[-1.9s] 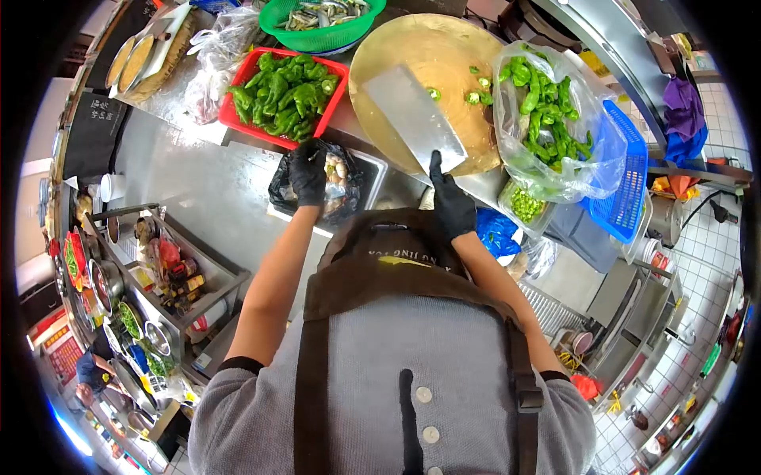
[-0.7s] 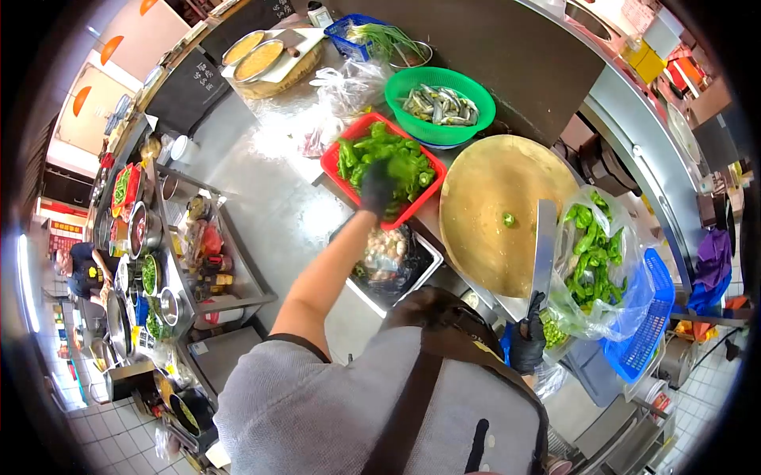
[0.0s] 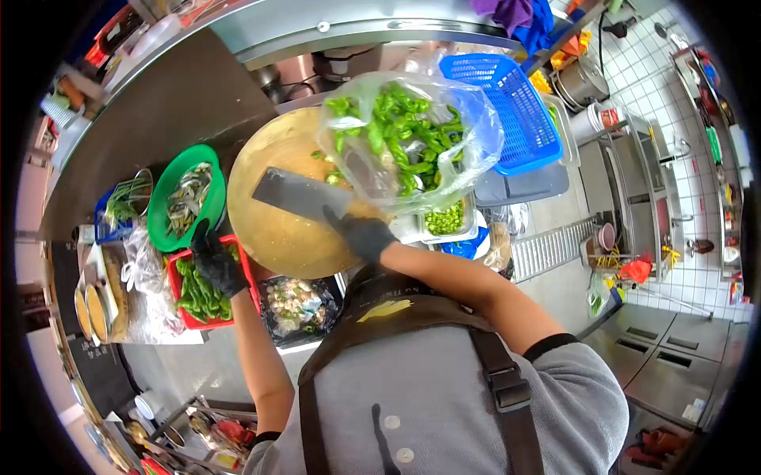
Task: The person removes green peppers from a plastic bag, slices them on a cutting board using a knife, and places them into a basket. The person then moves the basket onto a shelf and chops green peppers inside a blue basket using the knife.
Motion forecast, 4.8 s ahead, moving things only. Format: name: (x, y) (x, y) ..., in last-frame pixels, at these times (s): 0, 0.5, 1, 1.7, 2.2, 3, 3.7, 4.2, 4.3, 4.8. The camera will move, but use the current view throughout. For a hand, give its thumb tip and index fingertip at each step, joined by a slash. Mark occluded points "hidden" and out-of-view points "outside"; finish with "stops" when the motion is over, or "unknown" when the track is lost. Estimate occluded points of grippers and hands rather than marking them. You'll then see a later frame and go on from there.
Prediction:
steel cleaver: (303, 197) (299, 179) (299, 179) (291, 196) (286, 212) (299, 195) (277, 245) (310, 231) (309, 234) (351, 208)
green pepper: hidden (409, 142) (432, 97) (276, 249) (288, 238) (285, 234) (281, 264) (263, 312) (261, 308) (308, 224)
left hand: (214, 240)/(203, 225) (392, 136)/(406, 124) (425, 112)/(422, 89) (281, 260)/(269, 245) (294, 253)/(282, 240) (279, 249)/(274, 244) (286, 272)/(277, 268) (272, 319)/(260, 309) (269, 313)/(256, 304) (310, 236)/(307, 229)
right hand: (353, 239)/(331, 209) (423, 110)/(421, 100) (452, 80)/(440, 92) (338, 224)/(330, 201) (328, 245)/(324, 233) (339, 238)/(340, 229) (316, 274)/(319, 263) (362, 273)/(337, 250) (363, 280)/(339, 256) (393, 285)/(381, 257)

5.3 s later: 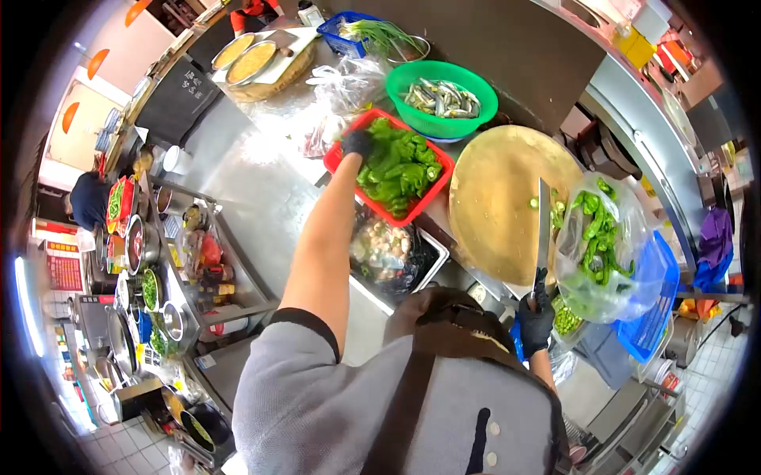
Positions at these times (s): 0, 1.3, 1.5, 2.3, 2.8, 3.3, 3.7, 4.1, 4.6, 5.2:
steel cleaver: (543, 232) (535, 234) (505, 216) (505, 219) (505, 219) (505, 219) (505, 219) (505, 219) (505, 209) (505, 207)
long green pepper: hidden hidden hidden hidden hidden hidden (638, 243) (578, 232) (507, 202) (632, 256)
left hand: (373, 141)/(367, 140) (457, 194)/(461, 182) (357, 133)/(357, 123) (610, 207)/(622, 201) (619, 187)/(636, 172) (613, 199)/(621, 185) (418, 175)/(412, 151) (584, 240)/(584, 194) (479, 204)/(479, 200) (583, 274)/(587, 262)
right hand: (527, 304)/(542, 275) (530, 312)/(538, 278) (523, 282)/(524, 251) (623, 224)/(625, 220) (624, 206)/(623, 199) (605, 212)/(603, 206) (649, 239)/(648, 242) (613, 243)/(608, 244) (528, 262)/(537, 249) (634, 251)/(641, 243)

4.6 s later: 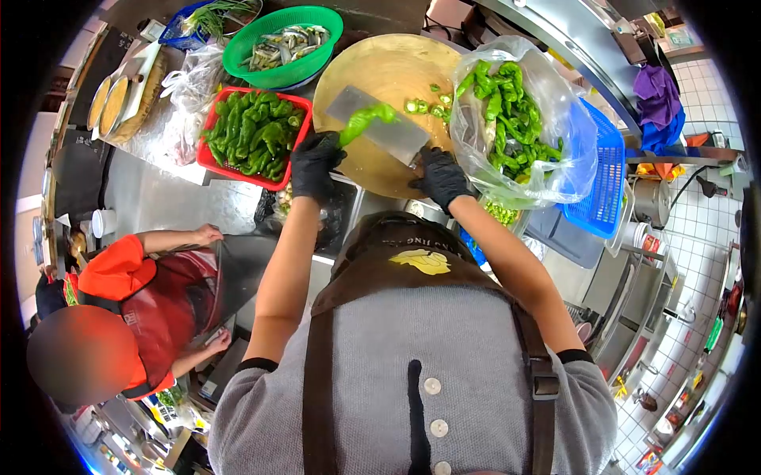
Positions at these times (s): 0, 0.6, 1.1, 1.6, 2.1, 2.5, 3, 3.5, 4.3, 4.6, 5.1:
long green pepper: (364, 121) (538, 131) hidden hidden hidden hidden hidden hidden hidden hidden hidden
long green pepper: hidden hidden hidden hidden hidden (539, 107) (326, 147) (342, 154) hidden hidden hidden
curved green pepper: hidden hidden hidden hidden hidden hidden hidden hidden (548, 136) (425, 120) (319, 168)
left hand: (331, 138)/(334, 133) (476, 170)/(478, 154) (459, 154)/(463, 144) (497, 128)/(503, 115) (464, 138)/(470, 122) (476, 147)/(477, 130) (318, 179)/(339, 169) (360, 189)/(358, 176) (530, 133)/(524, 119) (430, 138)/(398, 110) (340, 183)/(301, 176)
right hand: (420, 173)/(426, 156) (539, 126)/(547, 114) (511, 81)/(510, 77) (537, 134)/(528, 119) (506, 88)/(503, 75) (548, 116)/(537, 90) (446, 173)/(433, 160) (525, 113)/(530, 117) (546, 120)/(534, 109) (483, 124)/(478, 106) (416, 174)/(413, 141)

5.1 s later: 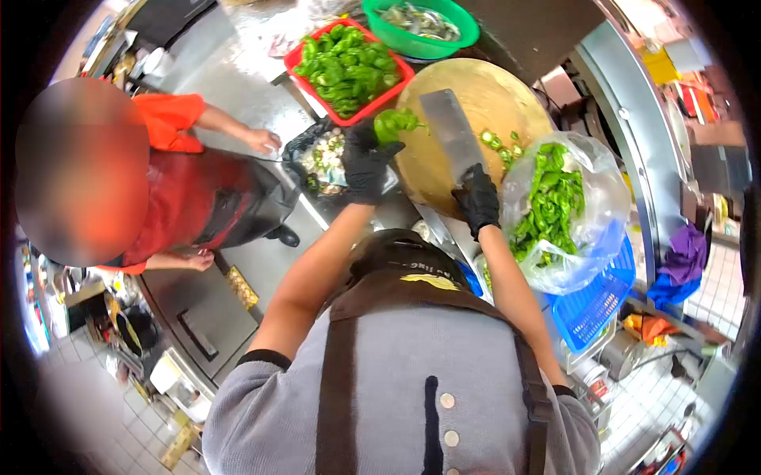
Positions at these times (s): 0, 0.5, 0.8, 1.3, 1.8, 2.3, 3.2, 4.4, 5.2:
steel cleaver: (452, 133) (481, 145) stops
clear plastic bag of green peppers: (561, 211) (561, 211) (545, 214) (566, 220) (572, 209) (558, 216) stops
left hand: (403, 148)/(376, 120) (538, 191)/(536, 179) (524, 202)/(528, 192) (552, 218)/(568, 211) (587, 146)/(591, 143) (571, 177)/(574, 179) (584, 202)/(602, 194) (533, 232)/(546, 230) (575, 198)/(585, 188)
right hand: (458, 190)/(474, 163) (587, 208)/(587, 204) (573, 170)/(576, 162) (618, 198)/(615, 197) (573, 209)/(576, 199) (566, 184)/(569, 179) (611, 215)/(599, 205) (570, 210)/(571, 206) (603, 221)/(599, 209)

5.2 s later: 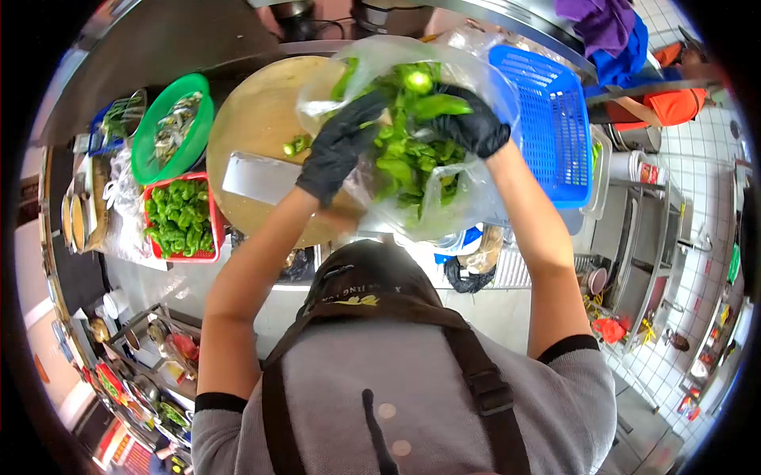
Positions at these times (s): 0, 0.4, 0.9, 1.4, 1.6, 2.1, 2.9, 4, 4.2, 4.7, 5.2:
steel cleaver: (262, 178) (262, 200) (242, 223) (238, 257) (242, 254) (221, 239) (247, 245) (269, 212) (274, 209) (258, 218) (252, 235)
green pepper: (438, 107) (243, 209) (235, 209) (237, 208) (234, 211) (209, 272) (236, 260) (299, 216) (301, 218) (256, 222) (194, 209)
left hand: (375, 129)/(379, 100) (230, 221)/(224, 200) (247, 219)/(231, 205) (242, 214)/(233, 203) (241, 218)/(231, 206) (218, 275)/(212, 264) (235, 261)/(234, 245) (297, 208)/(297, 213) (296, 216)/(296, 215) (243, 201)/(236, 186) (203, 210)/(193, 203)
right hand: (438, 105)/(422, 95) (320, 233)/(321, 194) (312, 252)/(316, 239) (306, 273)/(317, 262) (304, 269)/(316, 262) (308, 269)/(285, 242) (311, 276)/(307, 248) (316, 243)/(320, 223) (318, 240)/(323, 225) (332, 265)/(322, 235) (331, 278)/(312, 250)

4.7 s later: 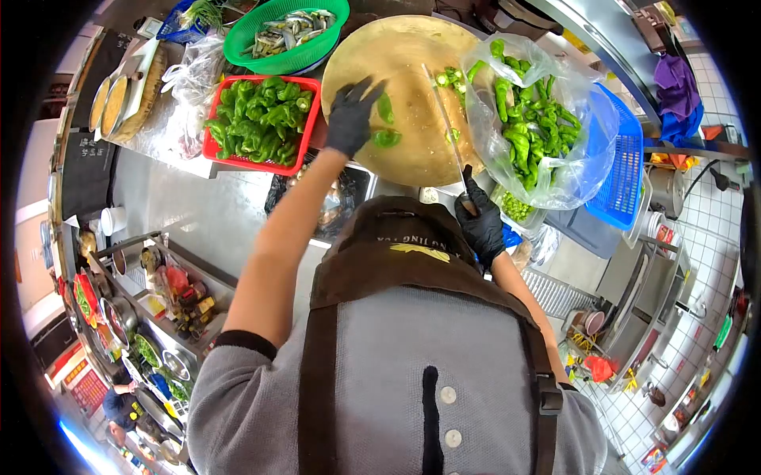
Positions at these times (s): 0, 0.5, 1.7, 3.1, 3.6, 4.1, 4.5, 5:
steel cleaver: (444, 119) (402, 140) (383, 86) (462, 73) (462, 73) (462, 73) (462, 73) (399, 93)
green pepper: (385, 138) (298, 108) hidden hidden hidden hidden hidden hidden
green pepper tip piece: (385, 108) (385, 108) (218, 135) hidden hidden hidden hidden hidden
long green pepper: hidden hidden hidden (569, 115) (530, 86) hidden hidden hidden
slender green pepper: hidden hidden hidden hidden hidden (570, 110) (562, 115) (372, 117)
left hand: (380, 113)/(381, 94) (307, 112)/(298, 101) (243, 112)/(232, 95) (563, 94)/(562, 93) (526, 66)/(523, 64) (553, 117)/(557, 106) (560, 117)/(559, 119) (375, 126)/(382, 127)
right hand: (460, 202)/(469, 168) (438, 220)/(437, 184) (420, 160)/(412, 123) (572, 131)/(556, 125) (515, 105)/(515, 106) (579, 113)/(573, 102) (584, 115)/(577, 106) (426, 157)/(433, 133)

